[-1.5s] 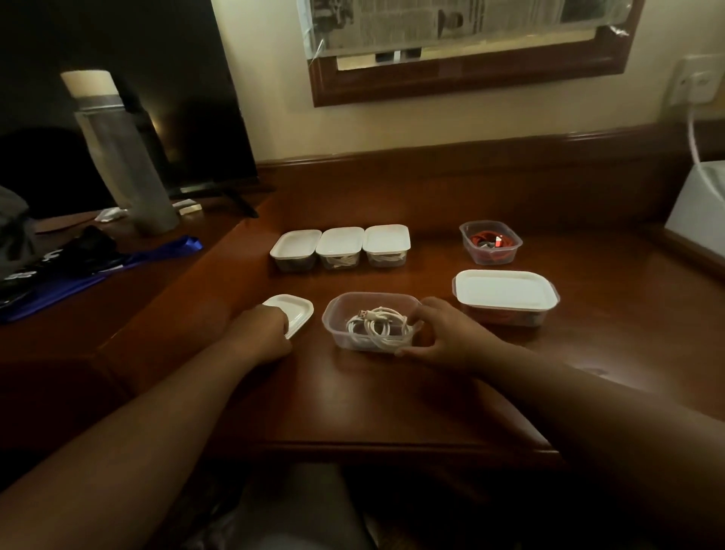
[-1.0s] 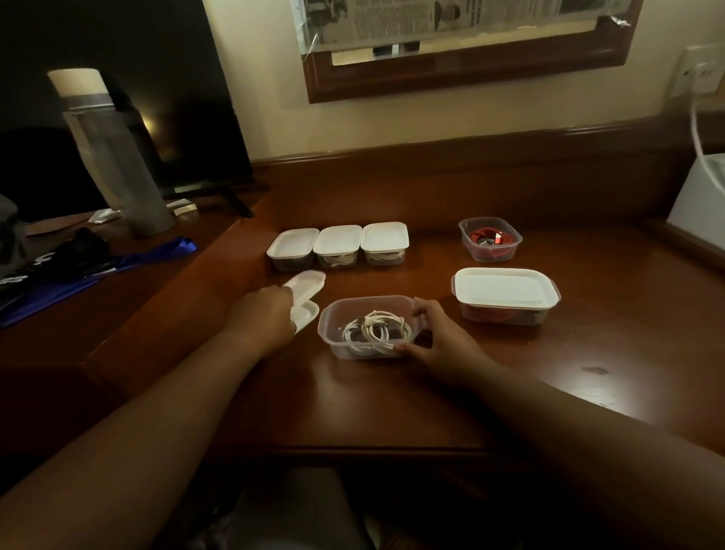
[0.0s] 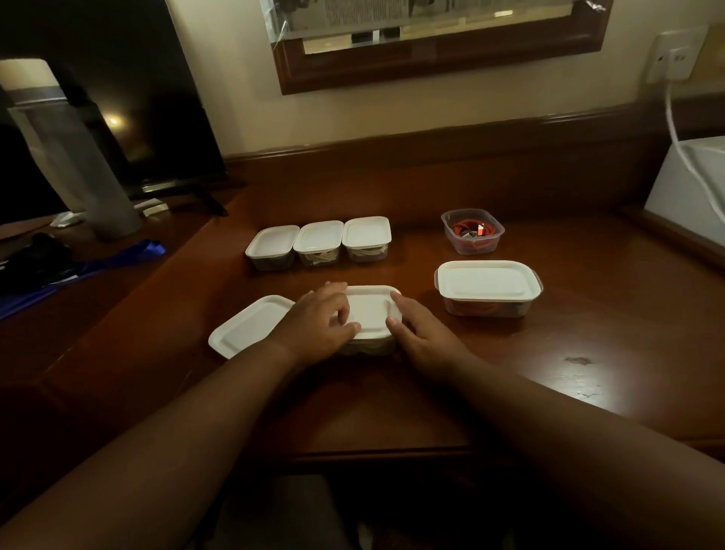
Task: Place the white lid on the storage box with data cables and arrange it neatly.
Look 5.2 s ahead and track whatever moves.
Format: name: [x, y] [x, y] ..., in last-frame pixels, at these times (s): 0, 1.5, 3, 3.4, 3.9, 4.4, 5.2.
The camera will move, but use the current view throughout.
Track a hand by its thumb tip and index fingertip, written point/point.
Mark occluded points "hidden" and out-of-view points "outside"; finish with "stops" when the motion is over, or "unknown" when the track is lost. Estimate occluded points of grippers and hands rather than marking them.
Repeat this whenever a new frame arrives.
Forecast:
clear storage box with white cables: [367, 344] [368, 341] [279, 240] [285, 237] [270, 241] stops
white plastic lid: [357, 311] [352, 314] [264, 227] stops
white plastic lid: [252, 327] [252, 327] [252, 327] [252, 327] [252, 327] [264, 320] [260, 312]
white-lidded storage box with red contents: [487, 287] [487, 287] [351, 269] [347, 271] [347, 272] [331, 260] [314, 222]
left hand: [357, 325]/[345, 326] [362, 342]/[370, 314] [289, 248]/[283, 223] [288, 240]/[287, 220] [298, 258]/[288, 246] [288, 305]/[283, 293] [281, 300]/[274, 299]
right hand: [386, 317]/[391, 290] [390, 316]/[383, 283] [349, 301]/[328, 284] [345, 302]/[327, 275] [345, 303]/[334, 270] [341, 282]/[327, 256] [319, 236]/[318, 210]

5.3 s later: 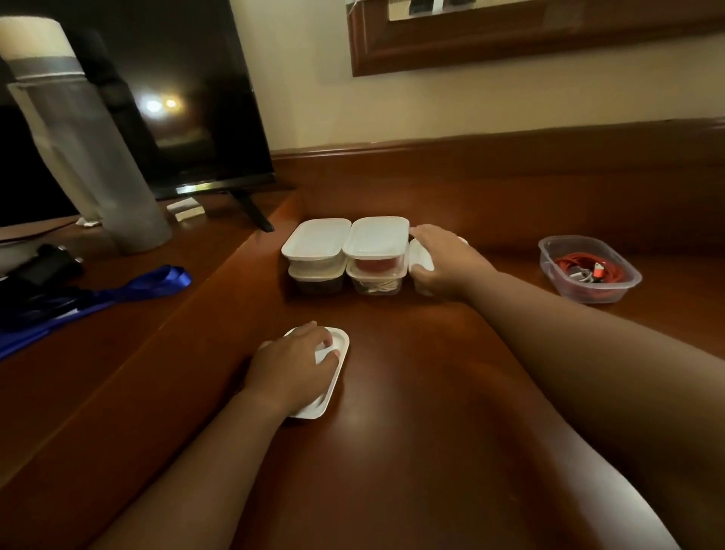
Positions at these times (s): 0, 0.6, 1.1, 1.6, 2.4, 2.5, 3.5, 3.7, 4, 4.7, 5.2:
white plastic lid: [315, 370] [462, 378] [475, 393] [442, 421] [597, 481] [598, 482] [578, 476] [576, 471] [572, 461] [489, 381] [454, 244]
clear storage box with red cables: [587, 269] [589, 269] [584, 328] [579, 420] [562, 479] [560, 479] [546, 486] [542, 486] [536, 473] [480, 414] [451, 271]
left hand: [335, 349]/[332, 341] [479, 370]/[464, 338] [506, 385]/[477, 356] [455, 452]/[450, 399] [568, 541]/[618, 471] [570, 544]/[620, 474] [599, 537]/[600, 428] [590, 527]/[572, 399] [599, 512]/[567, 390] [493, 439]/[510, 383] [460, 276]/[475, 252]
right hand: [411, 264]/[412, 227] [576, 312]/[579, 284] [608, 384]/[600, 355] [642, 503]/[647, 409] [597, 543]/[603, 391] [596, 543]/[602, 392] [617, 458]/[588, 393] [608, 455]/[584, 387] [599, 435]/[576, 373] [547, 363]/[526, 362] [492, 324]/[505, 294]

